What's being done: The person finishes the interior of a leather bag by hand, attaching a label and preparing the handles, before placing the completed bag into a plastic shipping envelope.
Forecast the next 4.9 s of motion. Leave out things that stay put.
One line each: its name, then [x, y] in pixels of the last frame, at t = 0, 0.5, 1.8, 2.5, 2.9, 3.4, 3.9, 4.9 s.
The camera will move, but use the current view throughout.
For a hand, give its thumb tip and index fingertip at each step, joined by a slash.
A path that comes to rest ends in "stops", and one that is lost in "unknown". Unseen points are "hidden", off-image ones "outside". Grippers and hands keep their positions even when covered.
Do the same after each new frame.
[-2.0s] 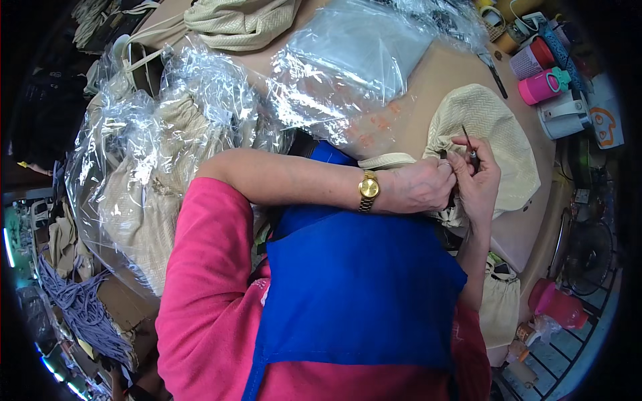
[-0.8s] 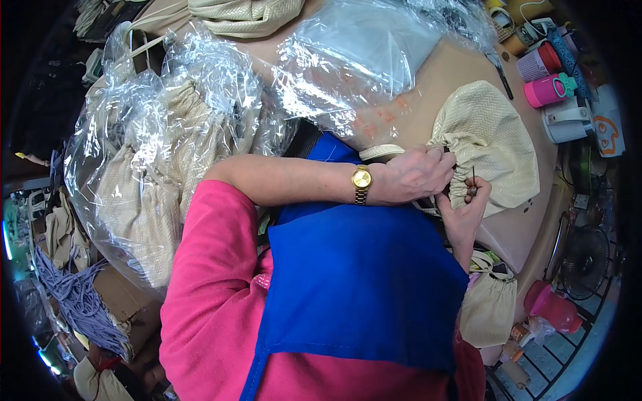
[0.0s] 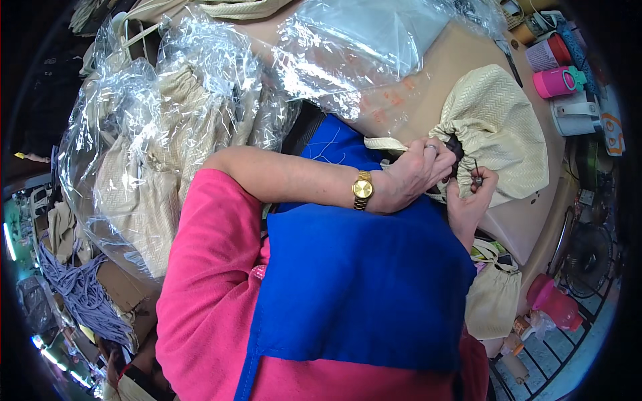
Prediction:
cream woven leather drawstring bag: [490, 135] [499, 132] [460, 70] [459, 72] [461, 72] [466, 65] [473, 71] [497, 108]
awl with gray metal handle: [476, 177] [468, 186] [495, 156] [497, 161] [499, 161] [498, 162] [505, 165] [452, 146]
left hand: [430, 170]/[433, 156] [451, 153]/[459, 140] [460, 132]/[463, 122] [461, 134]/[480, 114] [462, 136]/[479, 117] [486, 102]/[473, 95] [483, 125]/[503, 125] [420, 100]/[426, 67]
right hand: [454, 181]/[474, 172] [459, 186]/[474, 176] [487, 148]/[495, 140] [489, 150]/[496, 141] [491, 151]/[496, 142] [483, 145]/[481, 142] [486, 145]/[479, 141] [443, 144]/[470, 118]

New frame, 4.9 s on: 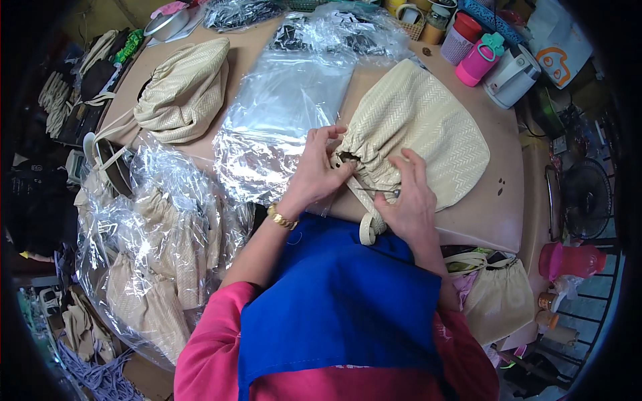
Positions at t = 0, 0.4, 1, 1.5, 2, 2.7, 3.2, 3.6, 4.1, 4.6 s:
awl with gray metal handle: [386, 191] [419, 177] [414, 181] [409, 185] [405, 183] [401, 184] stops
left hand: [345, 164]/[341, 130] [352, 144]/[353, 117] [372, 192]/[381, 165] [369, 194]/[379, 169] stops
right hand: [379, 193]/[393, 159] [408, 158]/[417, 146] [416, 146]/[411, 130] [420, 191]/[409, 181] [418, 192]/[405, 178] [414, 185]/[400, 179] [422, 187]/[406, 177] [411, 191]/[403, 182] [414, 185]/[397, 178] [420, 188]/[402, 178]

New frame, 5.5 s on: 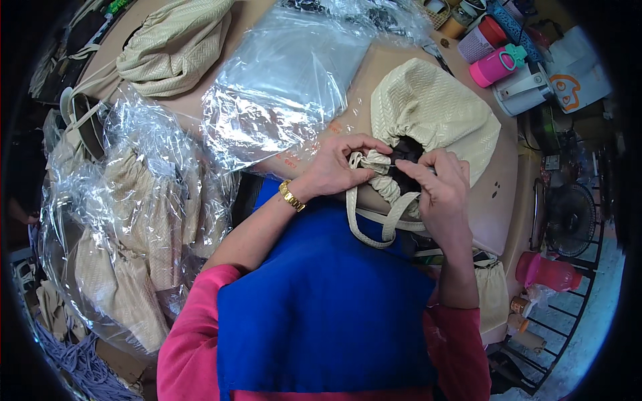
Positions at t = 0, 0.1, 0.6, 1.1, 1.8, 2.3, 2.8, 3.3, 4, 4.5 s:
awl with gray metal handle: [404, 167] [403, 167] [390, 166] [393, 165] [402, 167] [400, 171] [387, 167] [388, 170] [430, 161] [427, 166]
left hand: [375, 176]/[388, 151] [376, 177]/[388, 152] [377, 177]/[388, 153] [377, 177]/[388, 153] [375, 178]/[386, 154] [375, 178]/[387, 156] [375, 177]/[387, 154] [375, 178]/[387, 150] [368, 164]/[391, 151] [370, 160]/[379, 144]
right hand: [422, 179]/[405, 163] [421, 180]/[405, 163] [409, 181]/[397, 163] [412, 173]/[401, 163] [421, 179]/[405, 164] [411, 181]/[400, 166] [408, 176]/[399, 163] [401, 177]/[399, 169] [437, 167]/[426, 161] [437, 180]/[425, 161]

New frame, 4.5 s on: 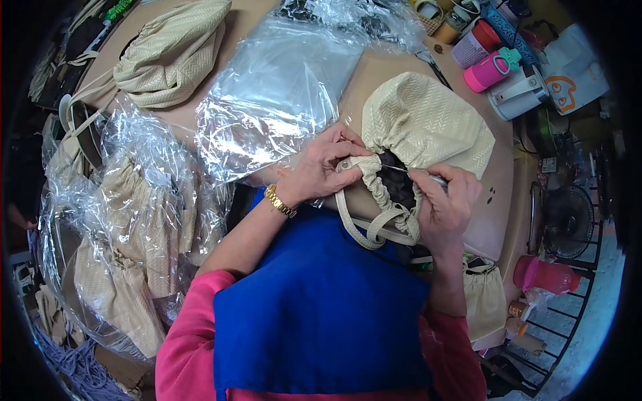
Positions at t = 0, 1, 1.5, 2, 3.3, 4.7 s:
awl with gray metal handle: [417, 174] [403, 172] [398, 168] [408, 170] [398, 167] [398, 164]
right hand: [428, 189]/[415, 170] [409, 184]/[400, 167] [407, 179]/[397, 166] [414, 185]/[400, 165] [411, 180]/[396, 163] [402, 174]/[391, 160]

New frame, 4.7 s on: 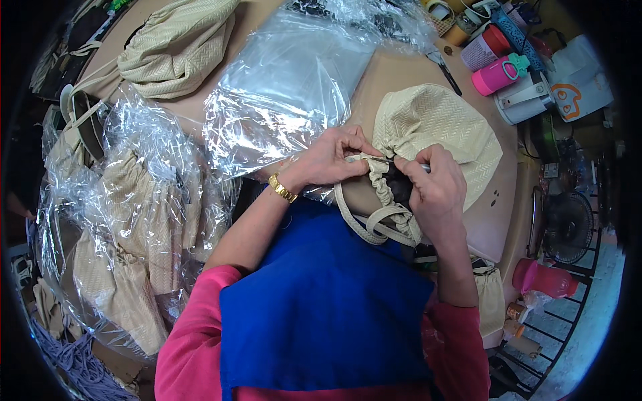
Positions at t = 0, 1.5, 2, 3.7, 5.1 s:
cream woven leather drawstring bag: [433, 145] [431, 146] [434, 143] [433, 153] [406, 154]
awl with gray metal handle: [409, 164] [398, 152] [400, 158] [383, 153] [421, 39]
left hand: [367, 167]/[382, 157] [365, 168]/[377, 156] [367, 163]/[370, 141] [385, 185]/[400, 150] [429, 43]/[429, 42]
right hand: [413, 175]/[403, 160] [416, 163]/[401, 153] [413, 168]/[401, 157] [402, 128]/[400, 126] [439, 45]/[440, 43]

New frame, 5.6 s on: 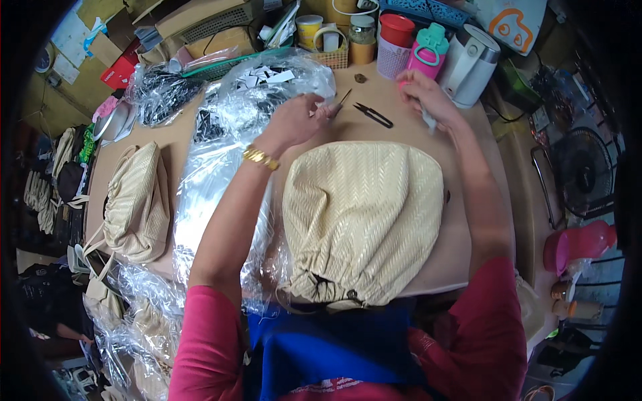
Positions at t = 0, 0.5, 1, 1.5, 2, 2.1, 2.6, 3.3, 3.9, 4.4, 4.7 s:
cream woven leather drawstring bag: [361, 221] [357, 236] [358, 234] [358, 234] [358, 235] [357, 234] stops
awl with gray metal handle: [336, 107] [366, 117] stops
small pale blue wiping cloth: [428, 118] [412, 177] [389, 239] [363, 214] [360, 195] [357, 208] [359, 211] [350, 238] [342, 246] [377, 247] [384, 252]
left hand: [331, 110]/[319, 97] [339, 246]/[358, 230] [357, 265]/[368, 233] [358, 263]/[359, 233] [360, 263]/[359, 232] [360, 264]/[358, 233] [358, 268]/[346, 236] [352, 274]/[333, 231] [355, 276]/[331, 223] [352, 277]/[322, 217] [348, 275]/[318, 215]
right hand: [400, 91]/[396, 91] [394, 247]/[385, 238] [391, 233]/[384, 223] [372, 212]/[373, 211] [369, 190]/[372, 192] [366, 202]/[367, 204] [368, 201]/[370, 202] [364, 235]/[366, 236] [343, 237]/[344, 237] [384, 242]/[389, 242] [393, 246]/[396, 244]

